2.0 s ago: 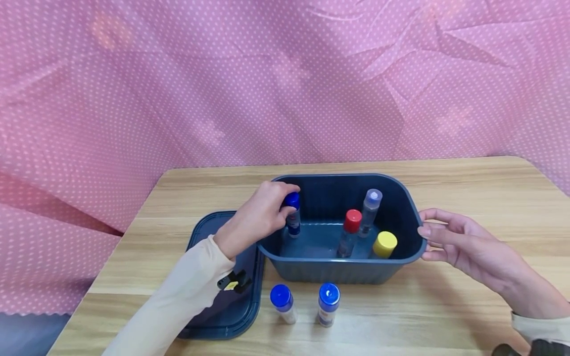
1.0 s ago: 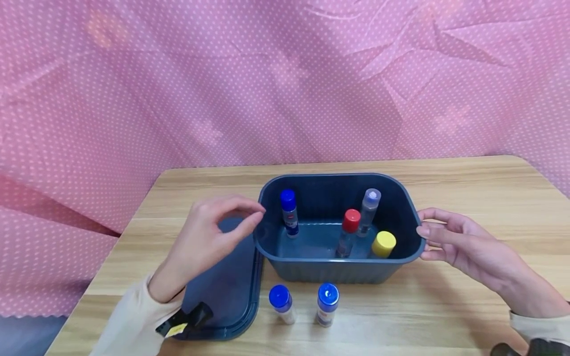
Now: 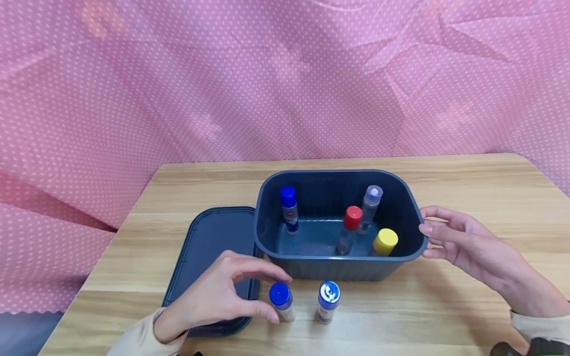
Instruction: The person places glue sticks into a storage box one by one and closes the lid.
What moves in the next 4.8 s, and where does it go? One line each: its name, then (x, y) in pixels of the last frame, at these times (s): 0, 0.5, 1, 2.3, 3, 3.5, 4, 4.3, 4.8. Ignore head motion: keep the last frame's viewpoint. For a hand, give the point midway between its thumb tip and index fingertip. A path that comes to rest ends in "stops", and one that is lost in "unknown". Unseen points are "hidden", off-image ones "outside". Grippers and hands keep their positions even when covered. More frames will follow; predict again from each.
blue-capped glue stick: (282, 301) (283, 303) (283, 302) (284, 288) (282, 227) (288, 213) (291, 220) (290, 223) (288, 236)
left hand: (280, 296) (285, 299) (285, 301) (286, 283) (273, 210) (282, 200) (292, 205) (291, 215) (289, 231)

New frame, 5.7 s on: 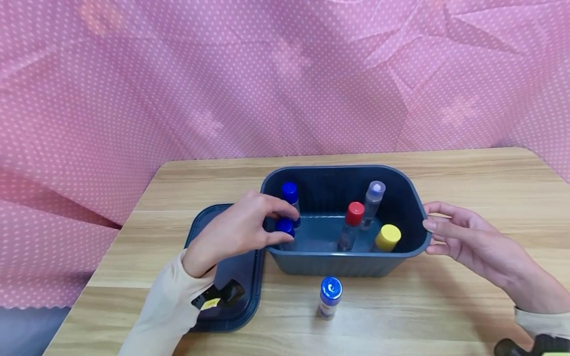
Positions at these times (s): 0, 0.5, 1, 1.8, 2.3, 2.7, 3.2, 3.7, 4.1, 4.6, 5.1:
blue-capped glue stick: (330, 297) (330, 297) (330, 297) (330, 297) (326, 301) (324, 294) (323, 288) (317, 258) (318, 233) (312, 202) (311, 206)
left hand: (292, 230) (290, 233) (304, 263) (324, 288) (323, 292) (322, 283) (320, 278) (312, 240) (308, 208) (302, 178) (301, 184)

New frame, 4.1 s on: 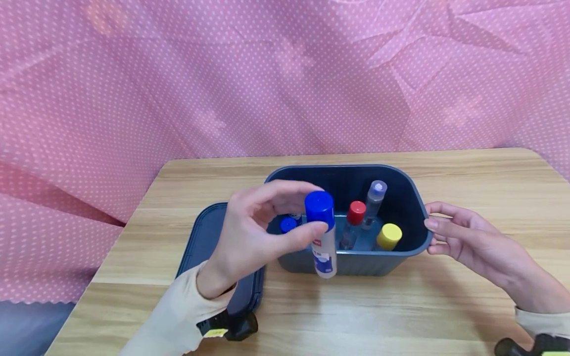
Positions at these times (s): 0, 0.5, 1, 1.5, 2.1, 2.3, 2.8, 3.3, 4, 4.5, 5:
blue-capped glue stick: (322, 233) (316, 203) (314, 205) (315, 206) (317, 214) (317, 216) (314, 225) stops
left hand: (313, 209) (306, 179) (305, 185) (307, 187) (314, 197) (315, 201) (315, 211) (313, 214) (272, 194) (214, 220) (185, 256)

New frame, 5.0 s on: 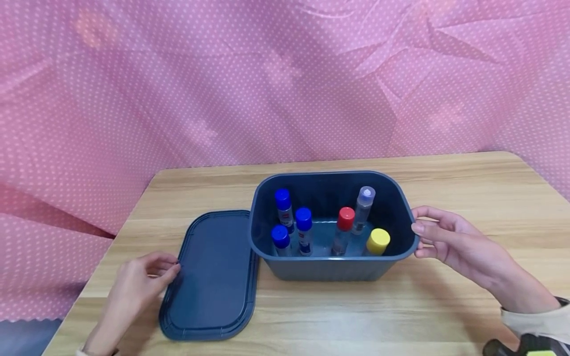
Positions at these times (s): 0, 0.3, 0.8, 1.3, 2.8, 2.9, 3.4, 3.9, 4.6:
dark blue storage box lid: (211, 274) (211, 274) (211, 274) (211, 273) hidden (194, 238) (201, 197) (225, 171) (264, 187)
left hand: (175, 264) (161, 278) (163, 296) (162, 299) unknown
right hand: (408, 226) (409, 226) (409, 225) (409, 225) (416, 225) (423, 223) (430, 211) (418, 206) (407, 203)

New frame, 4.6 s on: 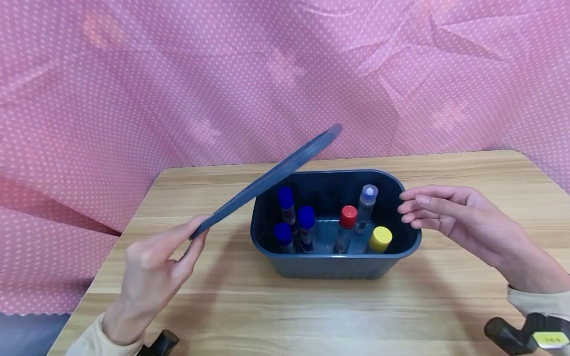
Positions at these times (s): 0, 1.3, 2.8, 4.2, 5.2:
dark blue storage box lid: (267, 181) (325, 208) (334, 199) (338, 208) hidden
left hand: (203, 225) (243, 229) (237, 199) (249, 213) unknown

